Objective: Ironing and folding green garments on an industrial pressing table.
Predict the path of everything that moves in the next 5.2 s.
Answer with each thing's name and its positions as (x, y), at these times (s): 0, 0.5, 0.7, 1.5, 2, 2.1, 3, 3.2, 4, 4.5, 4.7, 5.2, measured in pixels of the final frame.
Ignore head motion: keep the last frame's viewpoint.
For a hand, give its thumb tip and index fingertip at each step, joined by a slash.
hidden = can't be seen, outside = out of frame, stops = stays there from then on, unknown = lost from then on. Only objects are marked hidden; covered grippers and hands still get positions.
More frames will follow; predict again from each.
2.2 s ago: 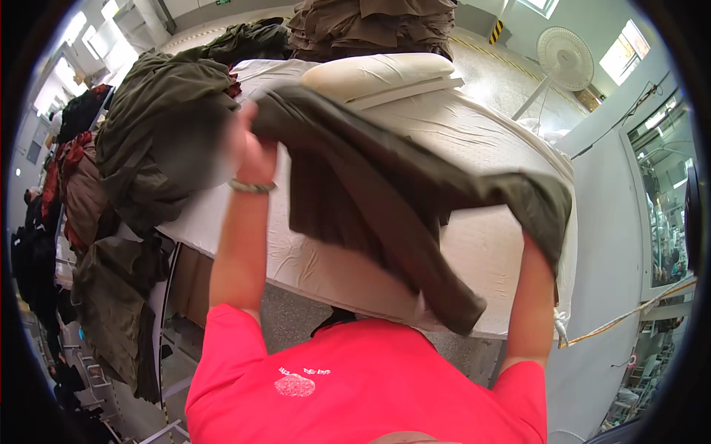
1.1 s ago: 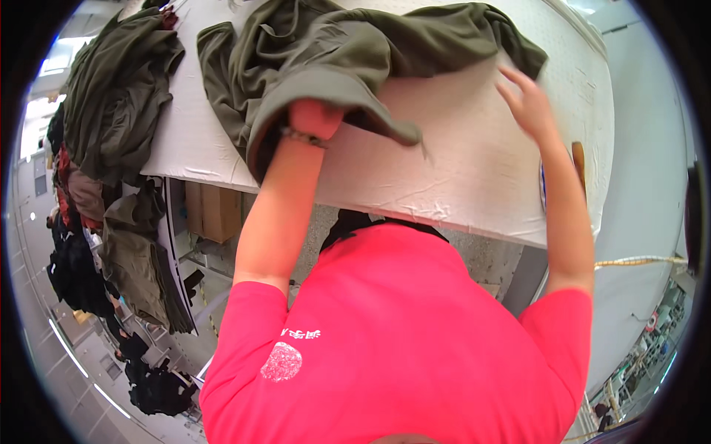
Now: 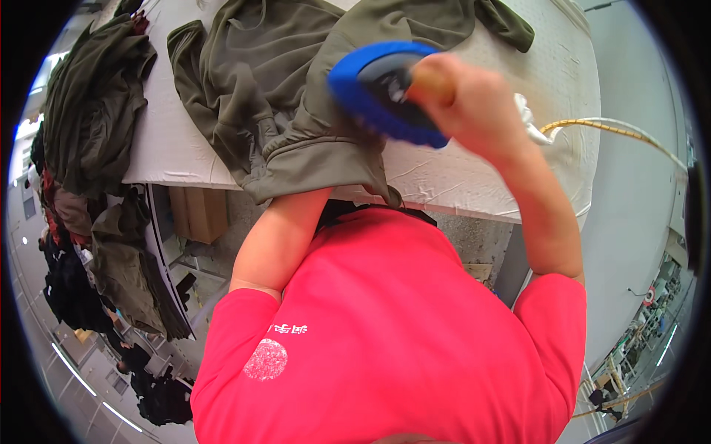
olive green jacket: (306, 94) (315, 110) (315, 110) (299, 99) (190, 121) (255, 92) (332, 81) (323, 83) (331, 116) (333, 117) (330, 109) (322, 133)
blue steam iron with wooden handle: (391, 92) (527, 116) (512, 116) stops
left hand: (357, 149)/(365, 155) (252, 210)/(257, 206) (222, 151)/(227, 157) (251, 126)/(238, 130) (78, 161)/(90, 162) (113, 100)/(121, 111) (219, 178)/(213, 178) (228, 159)/(234, 165) (210, 169)/(224, 172) (220, 180)/(232, 177) (195, 163)/(207, 154) (137, 145)/(149, 127)
right hand: (421, 88)/(437, 63) (536, 109)/(551, 107) (425, 47)/(452, 57) (388, 80)/(409, 94) (627, 152)/(609, 115) (587, 81)/(565, 61) (488, 110)/(485, 123) (472, 105)/(472, 120) (500, 135)/(512, 135) (478, 154)/(481, 164) (499, 106)/(494, 120) (552, 65)/(535, 59)

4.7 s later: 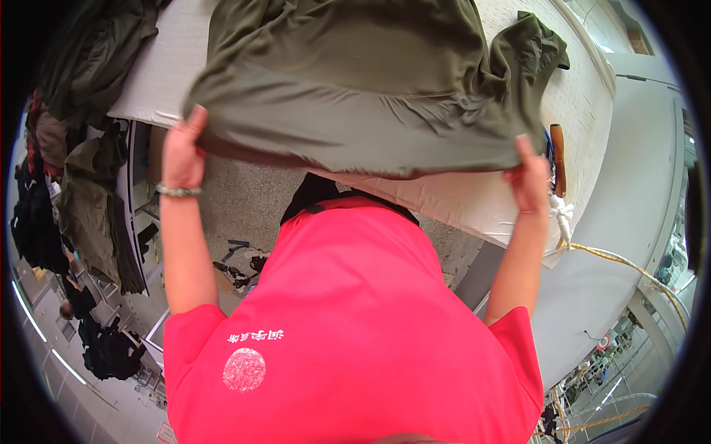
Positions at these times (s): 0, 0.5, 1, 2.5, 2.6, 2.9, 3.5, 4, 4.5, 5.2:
olive green jacket: (361, 89) (365, 116) outside (320, 83) (315, 82) (319, 42) (306, 85) (285, 91) (320, 85) (349, 75)
blue steam iron with wooden handle: (553, 159) (553, 159) (553, 159) (468, 91) (422, 88) (224, 105) (400, 82) (313, 76) (367, 118) (539, 150)
left hand: (193, 109)/(208, 102) (135, 75)/(154, 57) (166, 14)/(173, 25) (186, 136)/(203, 127) (186, 136)/(203, 127) (190, 142)/(204, 133) (196, 93)/(199, 90) (172, 106)/(186, 93) (163, 104)/(178, 95) (230, 159)/(243, 156)
right hand: (521, 136)/(510, 147) (583, 118)/(568, 106) (552, 13)/(552, 39) (493, 85)/(501, 87) (451, 79)/(460, 74) (274, 91)/(288, 71) (420, 79)/(437, 78) (340, 70)/(355, 56) (384, 111)/(404, 102) (513, 137)/(519, 142)

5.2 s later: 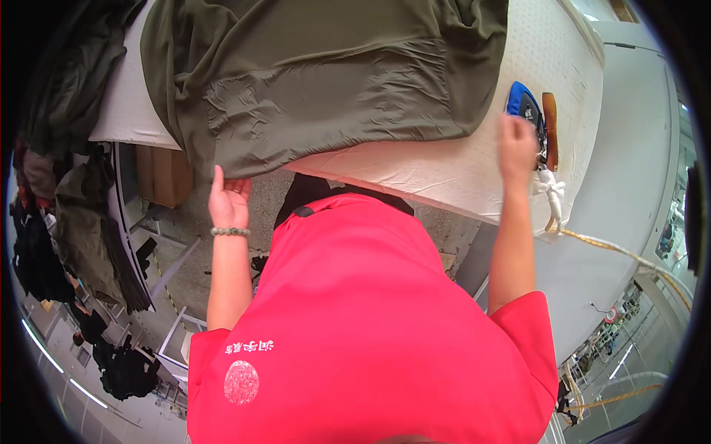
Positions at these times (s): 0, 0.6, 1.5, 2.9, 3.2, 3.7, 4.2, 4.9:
olive green jacket: (328, 67) (322, 83) (319, 93) (337, 65) (310, 83) (314, 94) (383, 100) (393, 115)
blue steam iron with wooden handle: (531, 124) (531, 124) (420, 115) (528, 137) stops
left hand: (215, 167)/(228, 162) (186, 182)/(197, 178) (276, 177)/(282, 157) (102, 194)/(113, 176) (338, 197)/(356, 192) (390, 163)/(396, 162) (384, 175)/(384, 162) (395, 193)/(406, 194)
right hand: (503, 115)/(510, 119) (450, 149)/(443, 167) (437, 120)/(446, 106) (512, 134)/(511, 104) (435, 159)/(430, 152) (442, 165)/(440, 162) (505, 93)/(516, 98) (423, 65)/(413, 38)

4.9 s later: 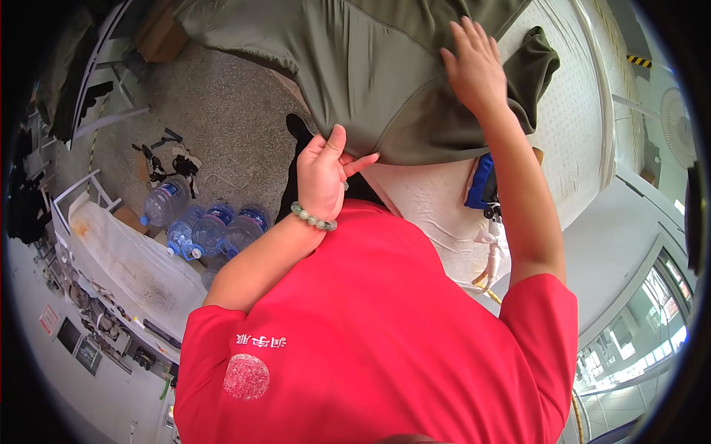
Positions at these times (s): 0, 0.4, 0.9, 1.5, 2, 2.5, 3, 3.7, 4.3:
olive green jacket: (389, 61) (402, 63) (386, 66) (378, 61) (379, 31) (342, 3) hidden outside outside
blue steam iron with wooden handle: (487, 183) (501, 178) (474, 176) (493, 50) (526, 186) stops
left hand: (338, 128)/(347, 139) (336, 125)/(345, 141) (330, 130)/(342, 152) (330, 134)/(346, 150) (337, 117)/(340, 132) (180, 13)/(188, 22) unknown
right hand: (448, 49)/(457, 24) (510, 179)/(539, 174) (489, 188)/(496, 177) (498, 39)/(514, 43) (536, 185)/(539, 192) (376, 137)/(359, 153) (598, 268)/(601, 221) (503, 46)/(519, 44) (510, 36)/(509, 40)

